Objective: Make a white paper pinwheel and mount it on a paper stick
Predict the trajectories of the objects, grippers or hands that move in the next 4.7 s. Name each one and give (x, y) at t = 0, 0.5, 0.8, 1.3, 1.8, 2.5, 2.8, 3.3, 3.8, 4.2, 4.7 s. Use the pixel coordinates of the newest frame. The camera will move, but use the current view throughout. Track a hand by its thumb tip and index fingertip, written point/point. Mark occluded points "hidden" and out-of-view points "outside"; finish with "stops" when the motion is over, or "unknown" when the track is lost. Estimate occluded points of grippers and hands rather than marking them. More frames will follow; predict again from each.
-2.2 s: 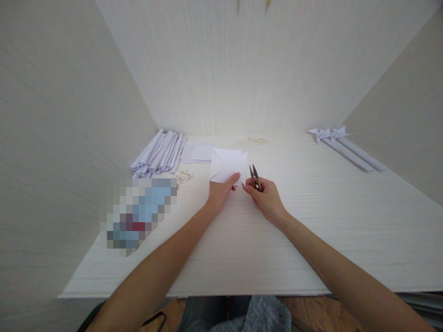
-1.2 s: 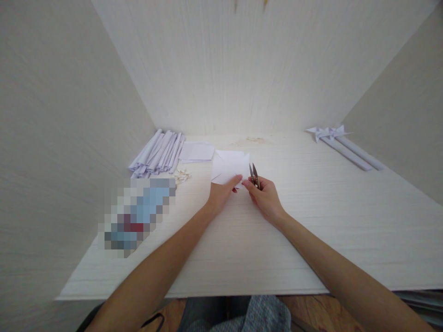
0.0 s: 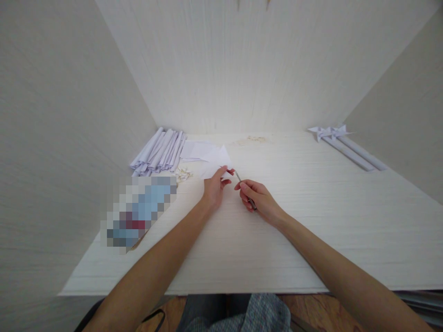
white paper square with diagonal slits: (217, 163) (218, 164) (219, 163) (220, 163) (220, 163) (218, 163) (226, 164) (235, 166) (241, 170) (236, 165) (234, 163)
small metal thread snips: (244, 189) (245, 190) (245, 187) (245, 187) (245, 186) (245, 186) (255, 176) (257, 175) (277, 171) (257, 175) (254, 177)
left hand: (228, 167)/(227, 169) (230, 167)/(229, 169) (232, 168)/(231, 169) (233, 169)/(232, 170) (233, 168)/(232, 170) (230, 166)/(229, 169) (239, 171)/(236, 173) (232, 167)/(229, 167) (246, 178)/(239, 181) (240, 171)/(235, 176) (242, 173)/(237, 178)
right hand: (239, 182)/(237, 189) (240, 181)/(237, 190) (241, 181)/(242, 192) (240, 181)/(243, 194) (240, 181)/(245, 194) (241, 180)/(242, 191) (241, 181)/(246, 182) (243, 182)/(249, 182) (259, 170)/(267, 175) (243, 180)/(249, 185) (240, 185)/(245, 187)

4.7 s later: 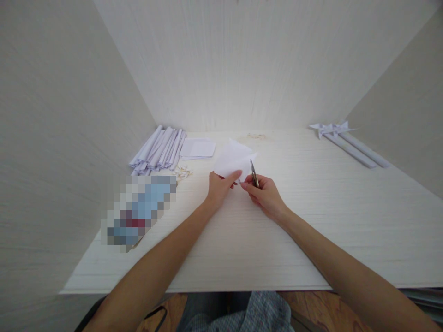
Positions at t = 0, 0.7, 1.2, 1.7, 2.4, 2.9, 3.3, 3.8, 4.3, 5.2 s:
white paper square with diagonal slits: (234, 160) (235, 161) (236, 162) (236, 162) (236, 163) (236, 162) (233, 164) (216, 159) (219, 161) (220, 161)
small metal thread snips: (254, 175) (255, 176) (256, 175) (256, 174) (256, 174) (256, 172) (256, 172) (245, 185) stops
left hand: (242, 171)/(237, 176) (242, 171)/(238, 174) (244, 173)/(239, 177) (243, 173)/(239, 176) (245, 173)/(239, 176) (245, 173)/(240, 177) (244, 172)/(240, 178) (226, 162)/(228, 166) (230, 163)/(232, 168) (231, 164)/(231, 167)

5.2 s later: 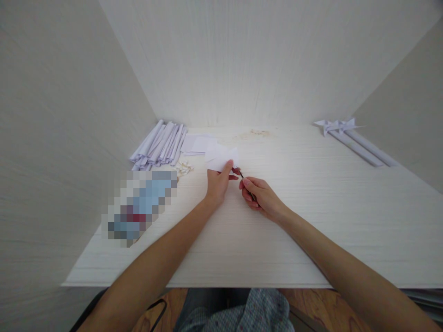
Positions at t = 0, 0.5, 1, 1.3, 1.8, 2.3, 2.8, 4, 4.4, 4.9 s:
small metal thread snips: (247, 185) (248, 186) (247, 186) (247, 187) (247, 188) (248, 188) (247, 189) (257, 166) (251, 156) (243, 151)
right hand: (240, 180)/(241, 189) (241, 180)/(243, 189) (239, 179)/(242, 188) (239, 179)/(242, 188) (239, 179)/(242, 189) (239, 179)/(243, 189) (239, 179)/(243, 189) (253, 172)/(256, 172) (248, 158)/(247, 162) (242, 152)/(242, 152)

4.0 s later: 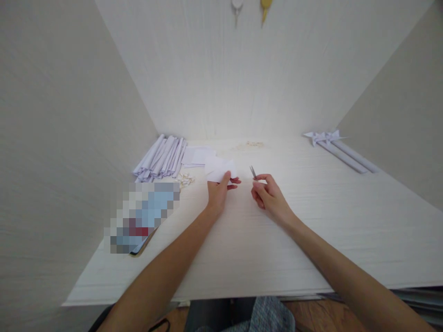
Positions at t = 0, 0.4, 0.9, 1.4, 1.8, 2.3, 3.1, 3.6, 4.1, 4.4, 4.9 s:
white paper square with diagonal slits: (220, 169) (229, 171) (227, 171) (202, 169) (204, 171) (203, 170) (229, 171) stops
small metal thread snips: (255, 176) (248, 166) (240, 161) (239, 161) (239, 161) (237, 160) (248, 163) stops
left hand: (232, 171)/(231, 173) (239, 176)/(239, 179) (238, 174)/(238, 175) (210, 168)/(209, 169) (211, 169)/(210, 169) (212, 170)/(210, 170) (240, 180)/(240, 182) (241, 181)/(238, 184) (237, 176)/(232, 176) (239, 178)/(236, 181) (239, 178)/(236, 177)
right hand: (252, 182)/(255, 182) (247, 169)/(246, 172) (240, 163)/(240, 163) (239, 163)/(240, 163) (238, 164)/(240, 163) (236, 161)/(242, 159) (246, 180)/(241, 192) (241, 185)/(240, 193) (255, 176)/(254, 183) (238, 190)/(242, 188) (238, 191)/(242, 190)

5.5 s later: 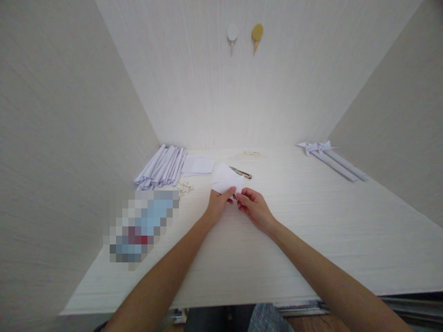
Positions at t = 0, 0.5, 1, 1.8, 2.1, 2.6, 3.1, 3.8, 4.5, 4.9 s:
right hand: (235, 194)/(239, 198) (236, 194)/(242, 201) (237, 191)/(240, 201) (236, 193)/(239, 202) (244, 185)/(247, 195) (235, 193)/(239, 202) (236, 195)/(239, 202) (234, 198)/(235, 200) (248, 186)/(251, 189) (248, 185)/(251, 191)

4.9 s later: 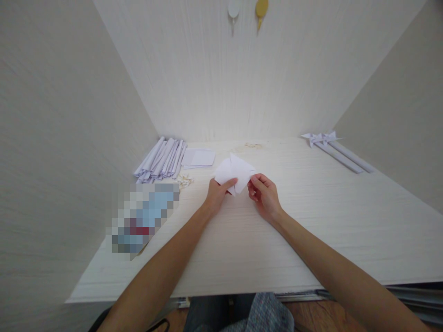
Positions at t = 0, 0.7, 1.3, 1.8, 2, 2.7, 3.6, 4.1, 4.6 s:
right hand: (250, 177)/(253, 183) (237, 187)/(239, 194) (234, 192)/(239, 193) (234, 189)/(238, 197) (234, 189)/(238, 196) (231, 193)/(234, 195) (252, 175)/(257, 182) (240, 185)/(239, 194) (237, 188)/(239, 195)

